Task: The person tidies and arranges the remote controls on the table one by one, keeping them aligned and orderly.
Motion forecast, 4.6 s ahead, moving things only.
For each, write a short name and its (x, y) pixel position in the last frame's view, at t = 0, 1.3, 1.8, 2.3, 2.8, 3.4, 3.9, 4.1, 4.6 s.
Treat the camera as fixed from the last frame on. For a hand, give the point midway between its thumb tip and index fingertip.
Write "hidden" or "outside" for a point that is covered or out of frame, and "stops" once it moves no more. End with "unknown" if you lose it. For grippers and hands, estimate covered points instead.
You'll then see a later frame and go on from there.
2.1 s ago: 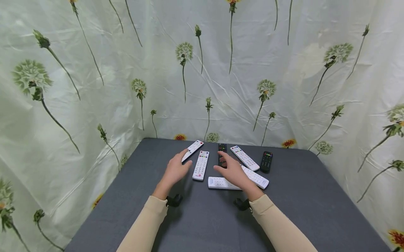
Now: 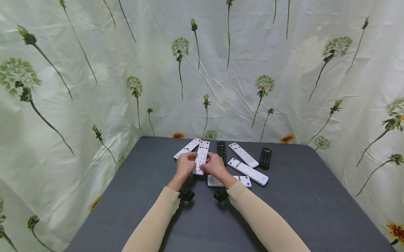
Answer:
white remote with pink logo: (201, 157) (178, 164) (169, 172) (165, 180) (164, 183) stops
left hand: (192, 160) (167, 166) (158, 174) (154, 183) (153, 186) (151, 186) (151, 186) (151, 185) (152, 173)
right hand: (201, 161) (178, 168) (168, 176) (164, 186) (161, 191) (160, 190) (160, 190) (160, 191) (165, 175)

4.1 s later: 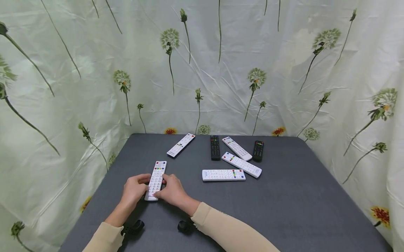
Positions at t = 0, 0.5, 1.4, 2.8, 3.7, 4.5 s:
left hand: (145, 183) (145, 171) (159, 144) (172, 151) (175, 151) (174, 156)
right hand: (154, 189) (159, 172) (177, 147) (180, 153) (182, 151) (182, 157)

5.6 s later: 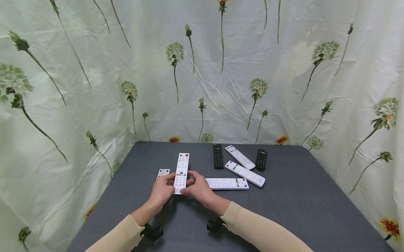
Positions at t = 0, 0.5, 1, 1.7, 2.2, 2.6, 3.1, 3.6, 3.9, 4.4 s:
white remote with dark centre button: (181, 173) (179, 180) (179, 185) (177, 188) (177, 188) (176, 189) (178, 185) stops
left hand: (172, 183) (171, 191) (169, 197) (167, 199) (166, 200) (167, 193) (178, 175) (198, 172) (205, 173) (209, 177)
right hand: (181, 183) (179, 190) (179, 195) (177, 199) (177, 200) (179, 198) (189, 186) (213, 185) (218, 188) (222, 186)

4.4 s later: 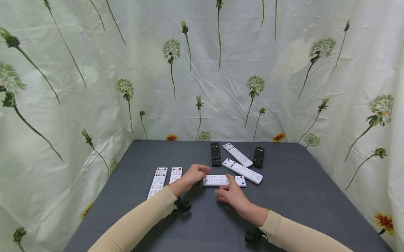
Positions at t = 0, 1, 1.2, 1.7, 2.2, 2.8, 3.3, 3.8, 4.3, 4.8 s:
white remote with blue logo: (224, 181) (222, 180) (221, 179) (219, 177) (214, 177) (202, 182) (195, 188) (192, 189) stops
left hand: (206, 175) (211, 183) (212, 184) (211, 183) (205, 183) (194, 190) (188, 193) stops
right hand: (220, 184) (222, 185) (222, 185) (221, 184) (215, 184) (203, 189) (197, 194) (194, 197) stops

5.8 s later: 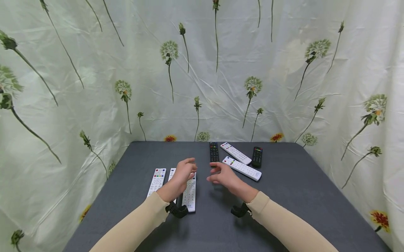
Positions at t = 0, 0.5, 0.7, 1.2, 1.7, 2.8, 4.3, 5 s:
long black remote: (214, 153) (214, 153) (214, 153) (215, 153) (215, 153) (214, 152) (212, 163) (208, 178)
left hand: (194, 164) (198, 156) (202, 154) (205, 155) (207, 157) (207, 159) (204, 175) (201, 185)
right hand: (206, 172) (216, 159) (218, 157) (217, 157) (216, 159) (214, 159) (212, 171) (209, 186)

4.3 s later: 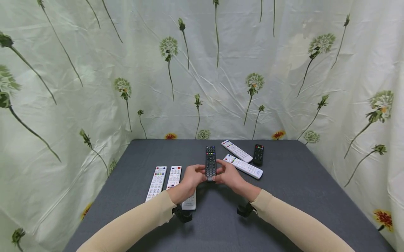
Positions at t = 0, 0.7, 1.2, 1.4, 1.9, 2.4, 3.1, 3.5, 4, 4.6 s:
long black remote: (211, 163) (207, 178) (206, 186) (206, 187) (204, 190) (203, 191) (210, 190) stops
left hand: (204, 174) (202, 184) (202, 187) (202, 187) (202, 187) (203, 186) (209, 173) (218, 169) (232, 170) (248, 173)
right hand: (212, 170) (210, 185) (209, 191) (209, 192) (209, 194) (209, 195) (220, 182) (231, 174) (245, 166) (254, 167)

